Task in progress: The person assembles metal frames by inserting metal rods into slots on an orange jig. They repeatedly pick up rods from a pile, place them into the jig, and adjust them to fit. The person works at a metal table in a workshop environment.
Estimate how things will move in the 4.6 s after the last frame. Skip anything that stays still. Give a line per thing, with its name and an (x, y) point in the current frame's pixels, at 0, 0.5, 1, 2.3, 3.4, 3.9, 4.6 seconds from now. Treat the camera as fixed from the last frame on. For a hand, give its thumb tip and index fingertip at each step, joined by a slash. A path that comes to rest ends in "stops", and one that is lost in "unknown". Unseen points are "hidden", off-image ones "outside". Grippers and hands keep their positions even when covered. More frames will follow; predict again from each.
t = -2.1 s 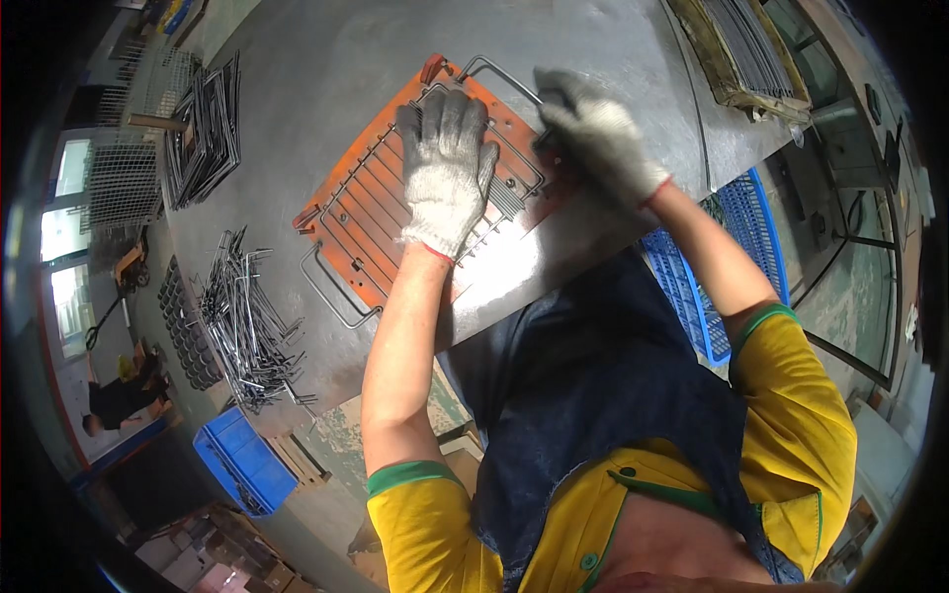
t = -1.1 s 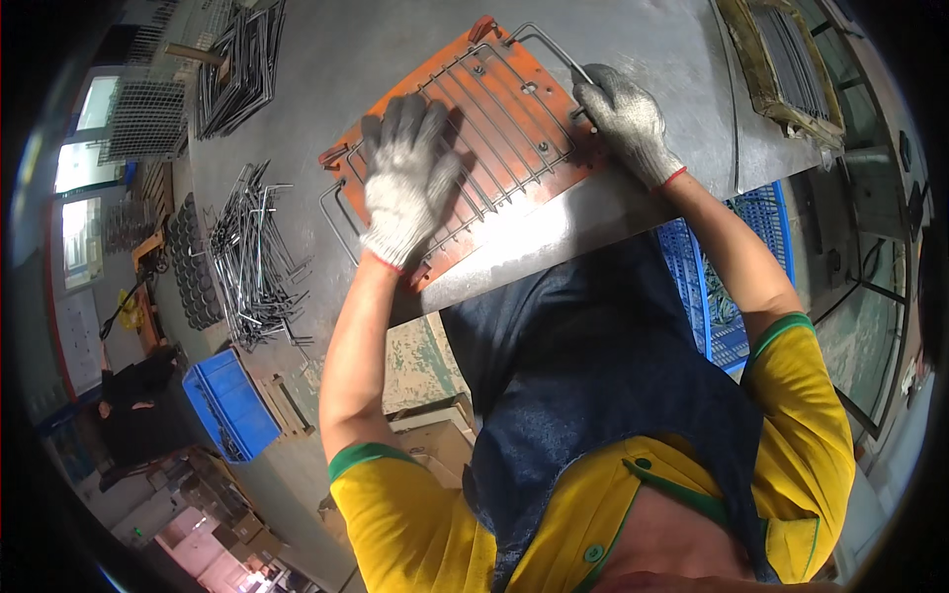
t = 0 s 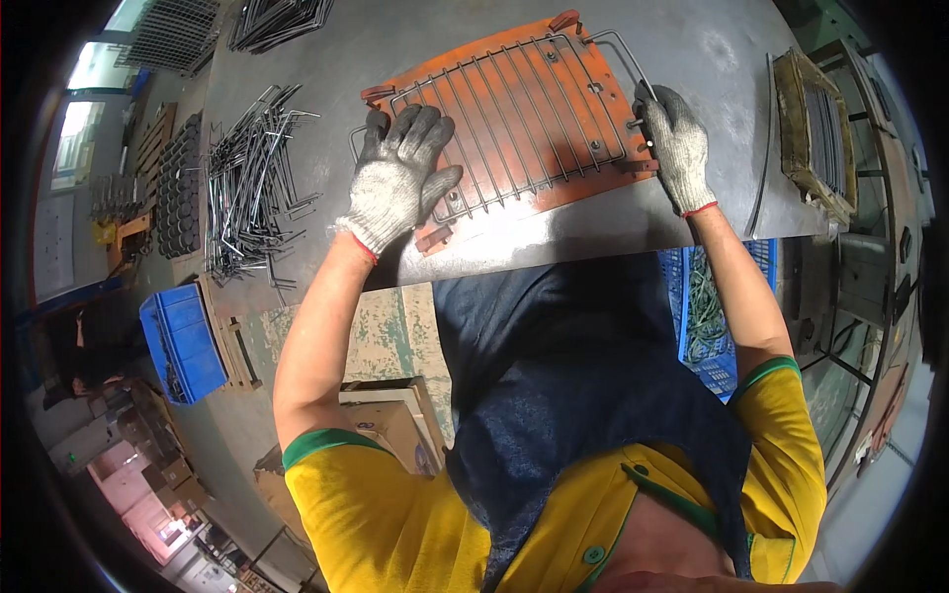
bunch of straight metal rods: (507, 130) (489, 130) (491, 116) stops
metal rod with bent ends: hidden hidden (256, 163) (568, 167) (600, 121) (602, 122) (590, 96)
left hand: (454, 171)/(446, 122) (472, 168)/(453, 122) (272, 164)/(271, 168) (533, 93)/(546, 96) (592, 105)/(572, 69) (598, 103)/(575, 70) (264, 142)/(252, 143)
right hand: (648, 101)/(646, 94) (654, 104)/(656, 90) (657, 104)/(656, 94) (616, 176)/(613, 137) (625, 150)/(647, 112) (626, 146)/(629, 126) (641, 138)/(637, 124)

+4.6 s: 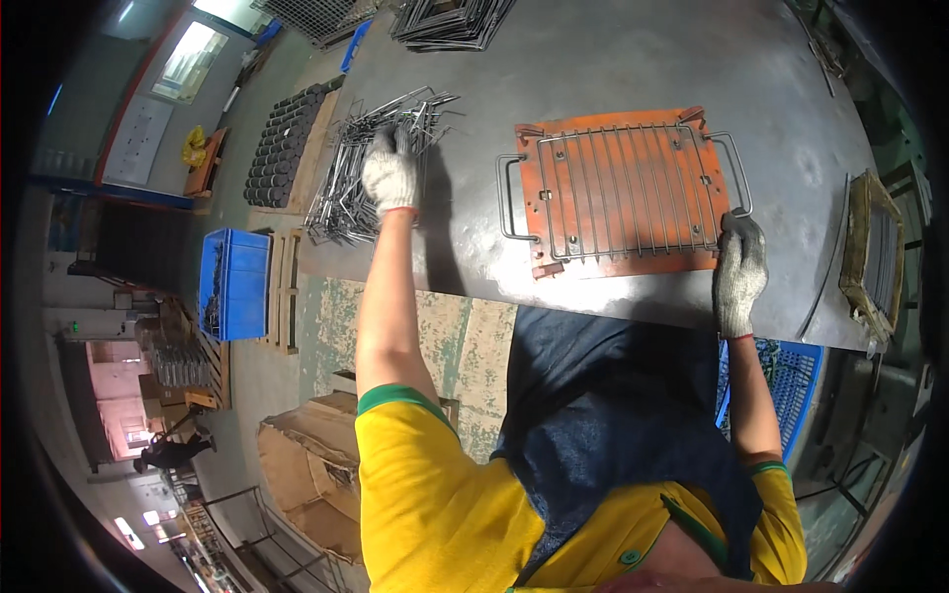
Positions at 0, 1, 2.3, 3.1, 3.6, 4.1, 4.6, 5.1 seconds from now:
orange slotted jig with metal handles: (623, 194) (625, 190) (633, 193) (628, 197) (620, 193) (700, 155) (765, 110) (765, 110)
metal rod with bent ends: (391, 136) (480, 167) (556, 203) (551, 202) (551, 202) hidden hidden hidden
left hand: (414, 130)/(400, 127) (427, 132)/(453, 130) (571, 198)/(564, 178) (538, 149)/(532, 122) (501, 184)/(480, 180) (630, 197)/(640, 230) (688, 172)/(678, 144) (608, 115)/(589, 100)
right hand: (733, 234)/(732, 220) (744, 244)/(735, 232) (551, 273)/(562, 261) (674, 255)/(676, 233) (726, 283)/(733, 262) (744, 297)/(753, 280) (754, 266)/(755, 250) (760, 248)/(762, 240)

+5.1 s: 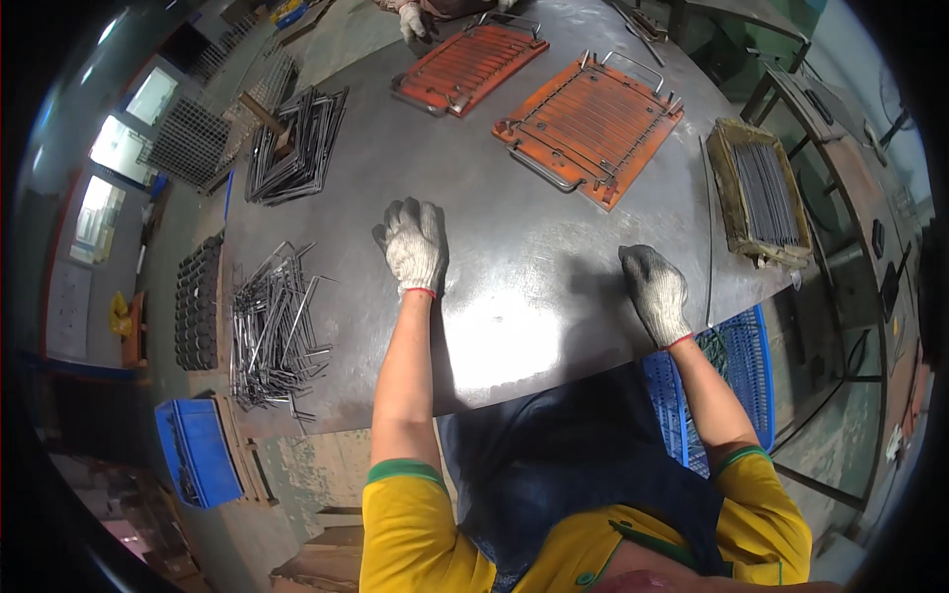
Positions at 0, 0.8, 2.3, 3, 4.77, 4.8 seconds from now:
orange slotted jig with metal handles: (470, 67) (439, 153) (483, 279) (489, 290) (484, 271) (484, 271)
bunch of straight metal rods: hidden hidden (765, 155) (713, 201) (516, 287) (518, 284)
left hand: (442, 212)/(422, 203) (400, 227)/(400, 232) (377, 336)/(353, 314) (404, 310)/(381, 288) (506, 258)/(524, 262) (505, 250)/(524, 255)
right hand: (631, 264)/(632, 254) (628, 261)/(630, 246) (761, 175)/(762, 182) (724, 167)/(709, 157) (525, 341)/(518, 339) (525, 337)/(517, 332)

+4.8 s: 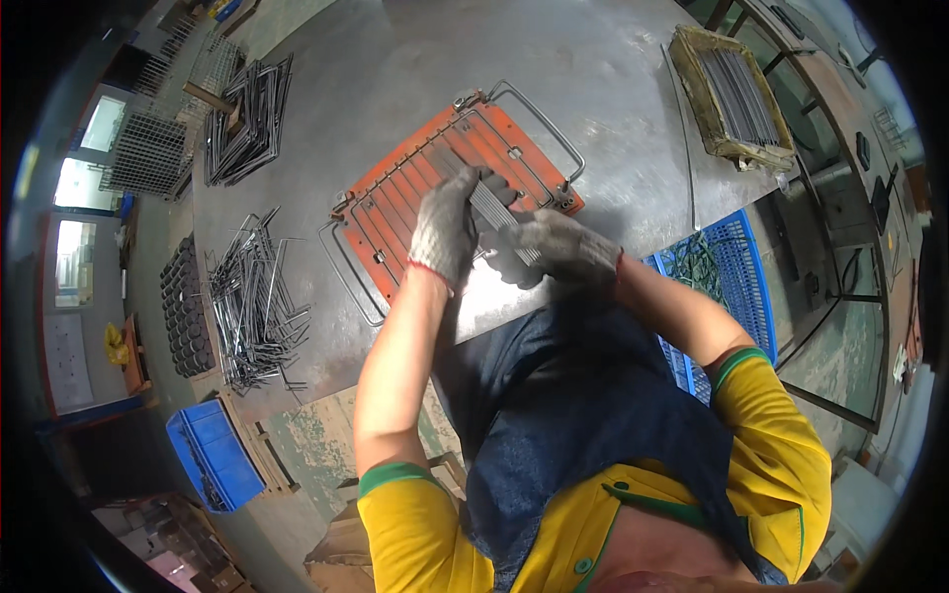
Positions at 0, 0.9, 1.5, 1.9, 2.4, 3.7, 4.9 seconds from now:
bunch of straight metal rods: (488, 205) (501, 197) (475, 205) (458, 214) (460, 216) (459, 202) (439, 210)
left hand: (469, 171)/(491, 174) (496, 167)/(484, 149) (471, 203)/(466, 167) (469, 219)/(462, 179) (454, 225)/(439, 181) (502, 235)/(482, 197) (251, 288)/(248, 286)
right hand: (503, 258)/(495, 255) (515, 192)/(517, 188) (569, 177)/(566, 150) (572, 172)/(567, 152) (575, 148)/(571, 137) (574, 157)/(568, 144) (581, 143)/(576, 132)

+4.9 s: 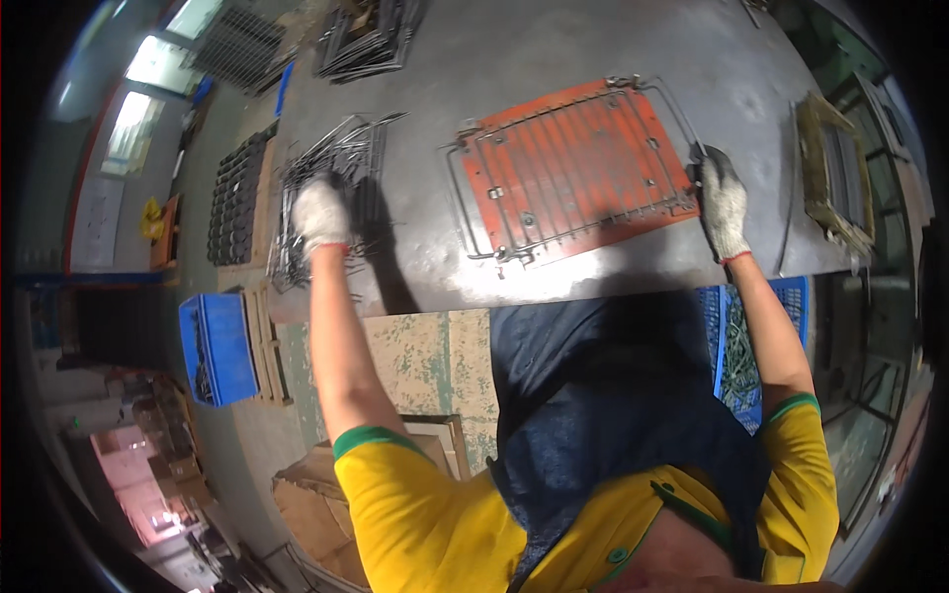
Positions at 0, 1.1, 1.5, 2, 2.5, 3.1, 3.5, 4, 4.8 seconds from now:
metal rod with bent ends: (329, 178) (656, 149) (657, 154) (656, 152) (652, 145) stops
metal rod with bent ends: hidden hidden hidden hidden hidden hidden (309, 199) (487, 212) (512, 201)
left hand: (331, 188)/(328, 186) (652, 152)/(634, 154) (655, 154)/(640, 133) (643, 154)/(629, 128) (519, 142)/(508, 120) (402, 133)/(385, 125) (306, 207)/(307, 208) (451, 167)/(466, 169) (523, 194)/(512, 166)
right hand: (705, 159)/(701, 148) (680, 187)/(670, 192) (668, 199)/(672, 194) (684, 188)/(701, 162) (690, 189)/(701, 161) (698, 181)/(702, 164) (701, 182)/(705, 164) (595, 243)/(598, 201) (534, 265)/(532, 252)

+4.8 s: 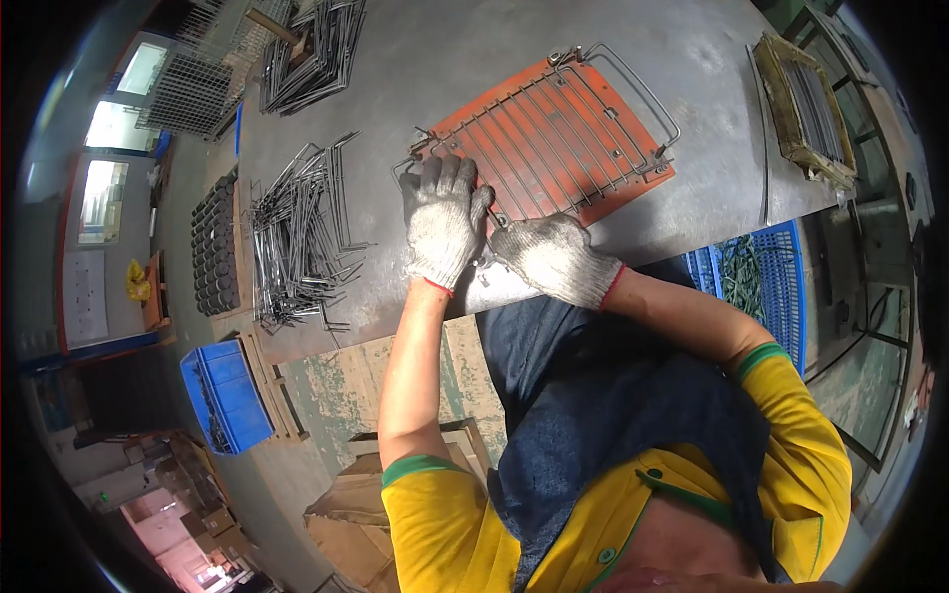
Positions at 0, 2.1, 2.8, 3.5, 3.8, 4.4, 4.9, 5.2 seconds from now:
orange slotted jig with metal handles: (541, 153) (650, 22) stops
left hand: (487, 191)/(471, 165) (602, 86)/(582, 70) (459, 133)/(446, 124) (458, 135)/(445, 127) stops
right hand: (513, 261)/(508, 248) (677, 191)/(677, 176) (663, 123)/(667, 124) (661, 123)/(662, 124) (656, 125)/(658, 124) stops

